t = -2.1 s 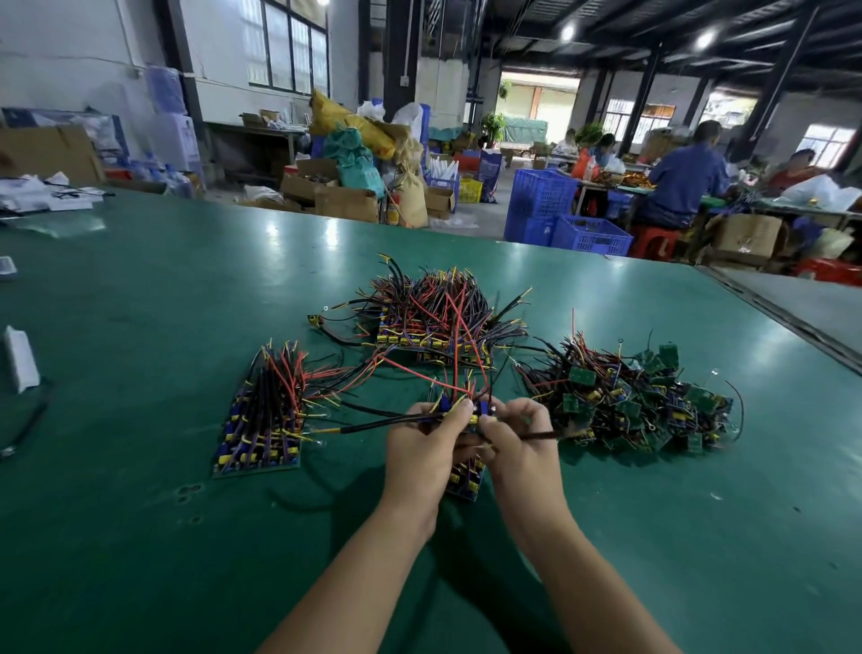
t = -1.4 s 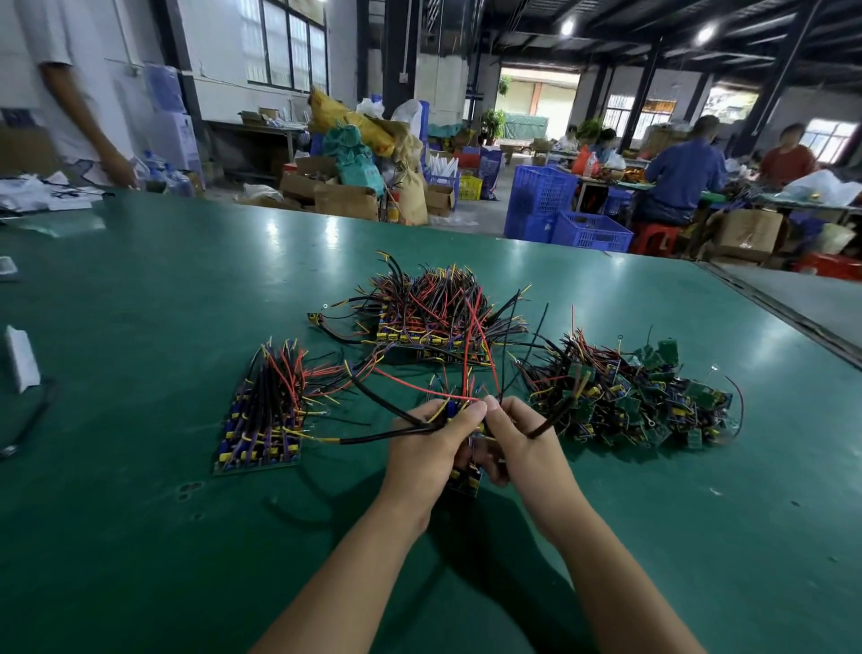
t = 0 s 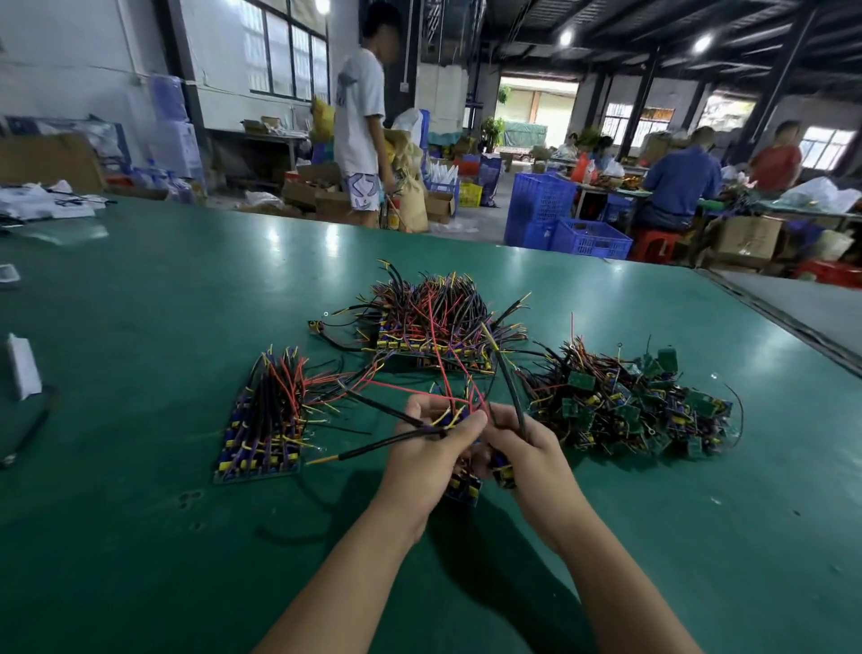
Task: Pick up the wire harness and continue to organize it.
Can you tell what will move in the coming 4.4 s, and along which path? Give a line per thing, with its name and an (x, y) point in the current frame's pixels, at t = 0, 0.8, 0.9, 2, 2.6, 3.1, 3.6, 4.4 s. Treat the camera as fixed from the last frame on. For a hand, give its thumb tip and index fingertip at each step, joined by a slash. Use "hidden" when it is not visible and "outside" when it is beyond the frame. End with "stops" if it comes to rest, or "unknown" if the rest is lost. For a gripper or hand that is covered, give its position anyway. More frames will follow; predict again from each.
small circuit boards with red and black wire harness: (471, 429) (483, 425) (484, 425) (499, 414) (514, 408) (475, 432) (474, 438) (481, 437)
left hand: (481, 418)/(459, 411) (466, 423)/(478, 411) (464, 418)/(469, 414) (508, 432)/(493, 431) (470, 445)/(481, 386) (485, 417)/(490, 438) (471, 404)/(493, 457) (471, 405)/(495, 472)
right hand: (481, 434)/(468, 430) (486, 414)/(485, 423) (487, 412)/(488, 422) (498, 404)/(495, 402) (517, 399)/(509, 402) (474, 421)/(479, 449) (473, 414)/(470, 483) (488, 406)/(488, 468)

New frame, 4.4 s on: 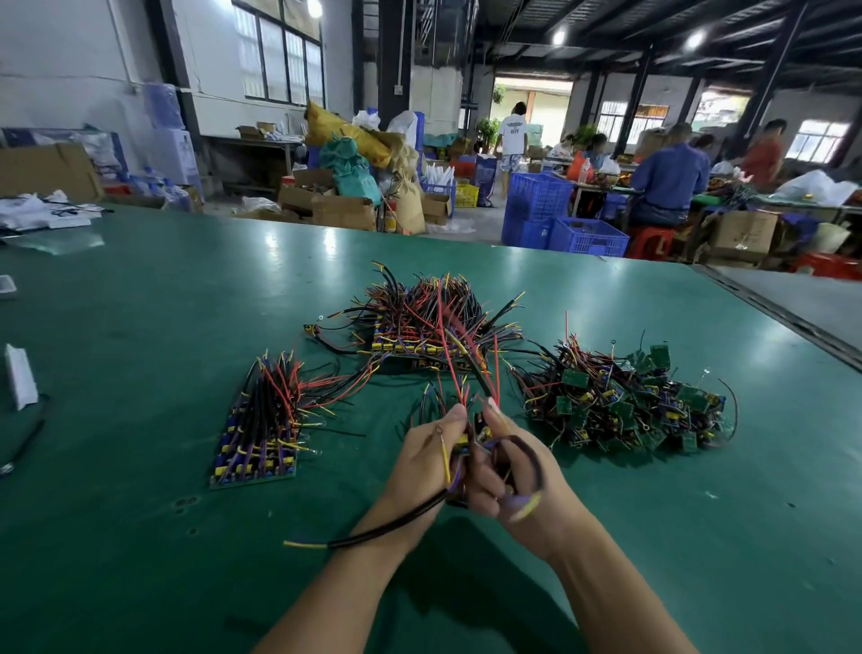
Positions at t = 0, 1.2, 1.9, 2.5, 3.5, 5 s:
small circuit boards with red and black wire harness: (474, 438) (495, 433) (461, 428) (454, 428) (457, 436) (449, 427)
left hand: (464, 406)/(489, 472) (479, 465)/(461, 394) (458, 420)/(436, 384) (445, 413)/(443, 408) (490, 436)/(491, 435) (472, 448)/(490, 457)
right hand: (481, 407)/(482, 469) (483, 405)/(476, 437) (474, 412)/(456, 450) (471, 419)/(462, 420) (456, 487)/(449, 399) (429, 451)/(437, 449)

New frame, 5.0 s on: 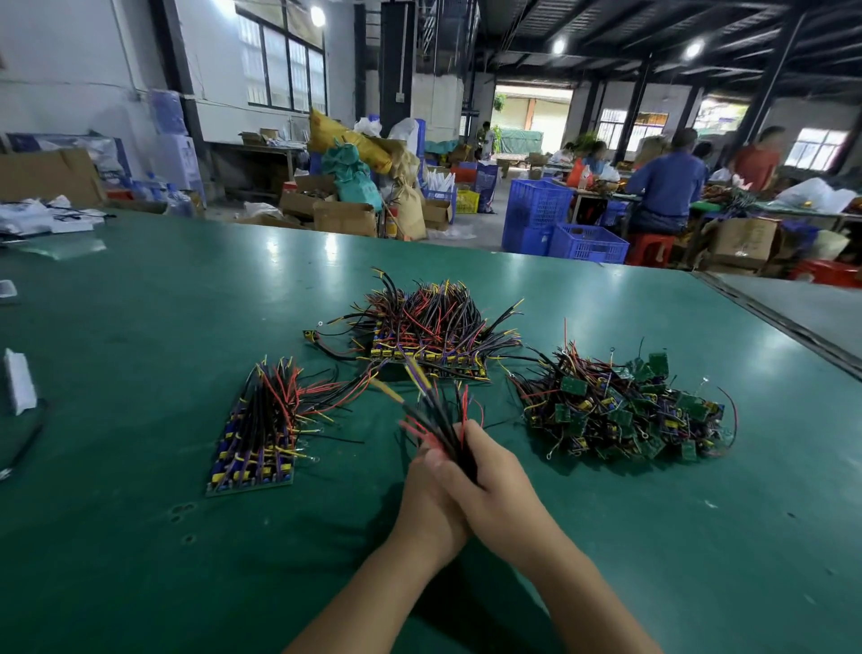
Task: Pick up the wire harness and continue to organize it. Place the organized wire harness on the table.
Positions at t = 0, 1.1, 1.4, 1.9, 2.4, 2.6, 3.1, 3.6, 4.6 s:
small circuit boards with red and black wire harness: (447, 434) (600, 303) (586, 366) hidden hidden hidden hidden hidden hidden
circuit board panel with wires: hidden (468, 457) (463, 450) (447, 442) (456, 438) (485, 438) (522, 453) (524, 442) (510, 437)
left hand: (470, 455)/(488, 465) (473, 456)/(413, 419) (490, 477)/(419, 419) (477, 469)/(426, 408) (440, 442)/(411, 412) (461, 444)/(440, 413) (462, 432)/(480, 444) (529, 473)/(514, 431) (491, 451)/(493, 441)
right hand: (426, 458)/(434, 456) (601, 316)/(610, 303) (584, 349)/(586, 350) (525, 353)/(546, 353) (482, 436)/(480, 448) (511, 425)/(494, 439) (512, 434)/(504, 419) (527, 420)/(520, 420) (513, 502)/(481, 429)

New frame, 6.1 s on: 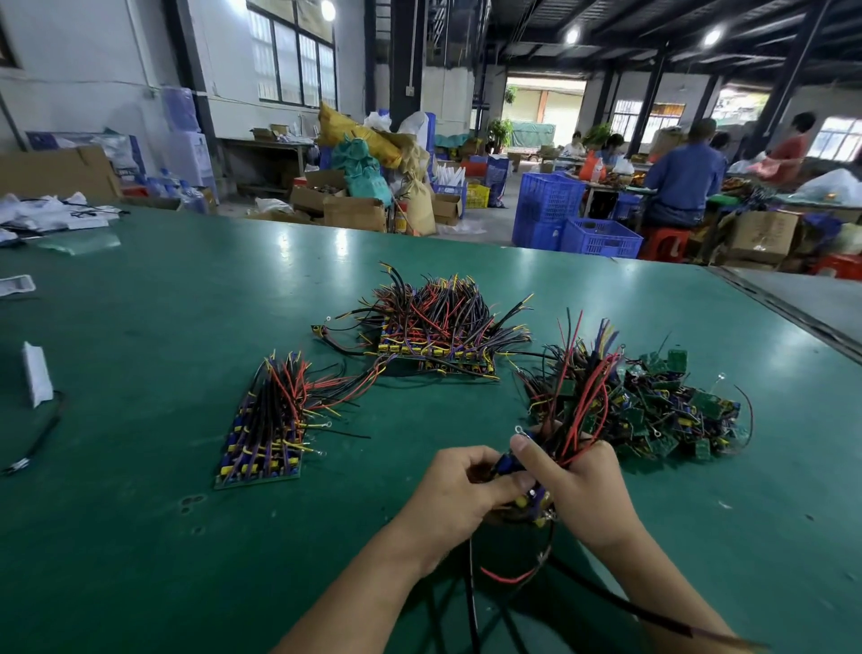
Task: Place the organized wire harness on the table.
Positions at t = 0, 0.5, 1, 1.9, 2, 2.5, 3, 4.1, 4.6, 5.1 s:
circuit board panel with wires: (528, 479) (523, 483) (522, 490) (520, 494) (520, 485) (537, 447) hidden hidden (523, 437) (519, 471)
small circuit boards with red and black wire harness: hidden hidden hidden hidden hidden hidden hidden hidden (471, 467) (430, 417)
left hand: (536, 476)/(533, 477) (539, 515)/(534, 537) (543, 519)/(541, 534) (543, 514)/(537, 534) (534, 480)/(529, 525) (510, 454)/(531, 434) unknown
right hand: (515, 438)/(545, 482) (497, 457)/(522, 491) (496, 468)/(491, 476) (500, 468)/(495, 484) (501, 453)/(498, 470) (544, 410)/(536, 426) unknown

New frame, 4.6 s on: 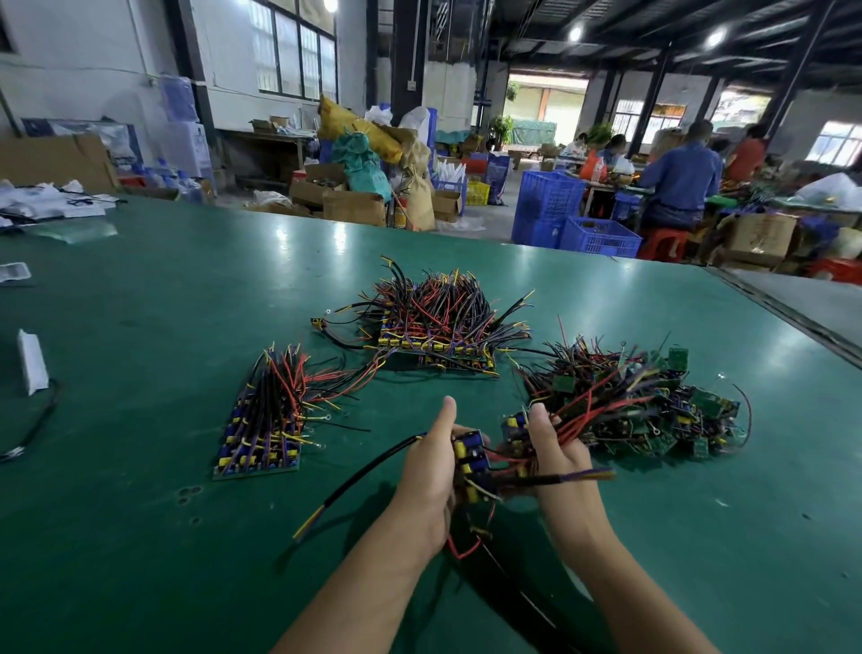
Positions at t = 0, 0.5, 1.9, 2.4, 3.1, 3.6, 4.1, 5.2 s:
circuit board panel with wires: (525, 432) (522, 466) (493, 524) stops
small circuit boards with red and black wire harness: (471, 461) (431, 411) (489, 445) (500, 445) (494, 445) (500, 439) (508, 453) (506, 444)
left hand: (457, 396)/(484, 438) (428, 398)/(437, 395) (507, 434)/(503, 440) (509, 440)/(507, 422) (497, 418)/(506, 417) (504, 430)/(515, 426) (510, 415)/(517, 470) (499, 422)/(502, 416)
right hand: (534, 407)/(503, 444) (539, 412)/(488, 473) (506, 426)/(490, 444) (521, 417)/(534, 482) (506, 422)/(495, 463) (495, 430)/(505, 466) (507, 438)/(525, 492) (506, 425)/(493, 453)

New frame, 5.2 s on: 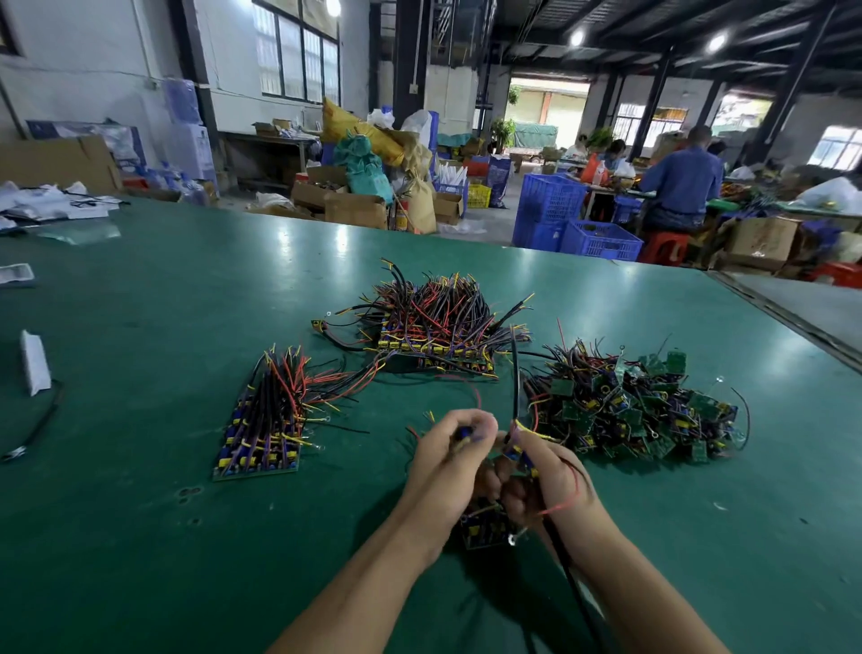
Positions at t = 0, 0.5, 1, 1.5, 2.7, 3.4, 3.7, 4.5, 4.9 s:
small circuit boards with red and black wire harness: (504, 448) (490, 446) (473, 453) (465, 460) (477, 454) (473, 457) (476, 459) (459, 458) (621, 307)
left hand: (497, 425)/(500, 419) (509, 456)/(470, 429) (506, 437)/(491, 437) (450, 404)/(459, 420) (489, 452)/(487, 434) (475, 409)/(489, 427) (501, 431)/(503, 431) (452, 399)/(468, 419) (489, 435)/(473, 452)
right hand: (504, 428)/(491, 456) (503, 444)/(493, 417) (484, 473)/(450, 452) (476, 456)/(485, 389) (511, 454)/(511, 394) (457, 492)/(458, 412) (470, 485)/(455, 430) (459, 489)/(434, 417) (611, 324)/(615, 278)

